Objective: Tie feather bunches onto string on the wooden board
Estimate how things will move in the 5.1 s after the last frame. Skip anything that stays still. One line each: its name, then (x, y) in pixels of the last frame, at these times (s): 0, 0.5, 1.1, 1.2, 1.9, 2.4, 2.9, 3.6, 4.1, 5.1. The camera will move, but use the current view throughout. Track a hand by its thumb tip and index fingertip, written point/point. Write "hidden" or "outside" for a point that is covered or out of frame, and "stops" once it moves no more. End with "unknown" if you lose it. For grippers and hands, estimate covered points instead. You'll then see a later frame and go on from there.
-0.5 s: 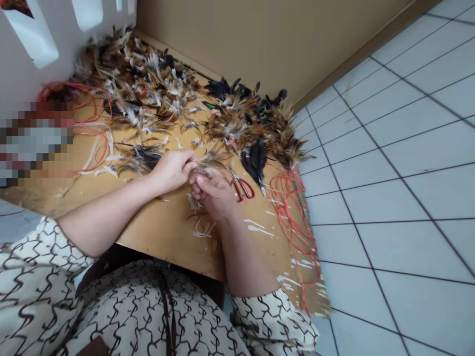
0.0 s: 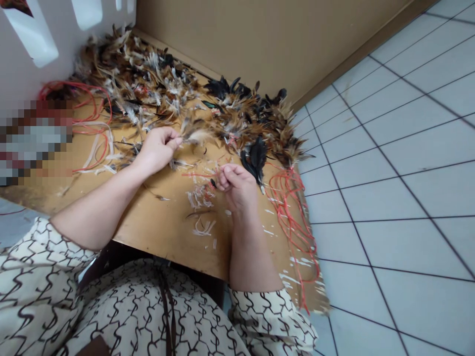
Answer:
bunch of brown feathers: (195, 133) (198, 140) (209, 156) (209, 157) (212, 160) (207, 159) (202, 139) (224, 144) (227, 158) (228, 159)
left hand: (180, 141)/(177, 146) (185, 147)/(182, 152) (198, 162)/(194, 167) (198, 164)/(195, 169) (197, 165)/(196, 169) (190, 160)/(186, 166) (189, 152)/(186, 157) (210, 155)/(210, 163) (221, 168)/(219, 172) (224, 174)/(216, 177)
right hand: (220, 164)/(221, 170) (193, 215)/(189, 215) (212, 169)/(220, 173) (211, 167)/(219, 173) (213, 166)/(219, 170) (216, 166)/(221, 169) (162, 196)/(160, 202) (213, 165)/(220, 172) (222, 165)/(225, 170) (220, 165)/(220, 173)

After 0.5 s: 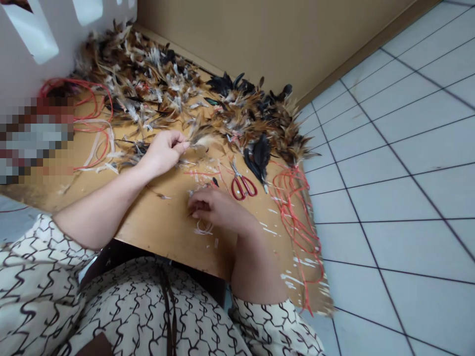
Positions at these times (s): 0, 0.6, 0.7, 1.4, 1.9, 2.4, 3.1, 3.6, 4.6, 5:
bunch of brown feathers: (200, 137) (211, 154) (212, 155) (214, 159) (209, 157) (204, 137) (227, 142) (230, 156) (231, 157) (233, 160)
left hand: (187, 145)/(183, 151) (200, 160)/(196, 166) (200, 162)/(197, 168) (199, 164)/(198, 168) (192, 159)/(188, 165) (191, 150)/(188, 155) (212, 153)/(213, 162) (224, 167)/(221, 171) (227, 173)/(219, 175) (222, 177)/(217, 174)
right hand: (195, 214)/(191, 215) (214, 167)/(222, 172) (213, 166)/(222, 171) (216, 164)/(222, 168) (218, 165)/(223, 168) (164, 195)/(161, 200) (216, 164)/(223, 171) (225, 163)/(228, 169) (223, 164)/(222, 172) (220, 171)/(221, 171)

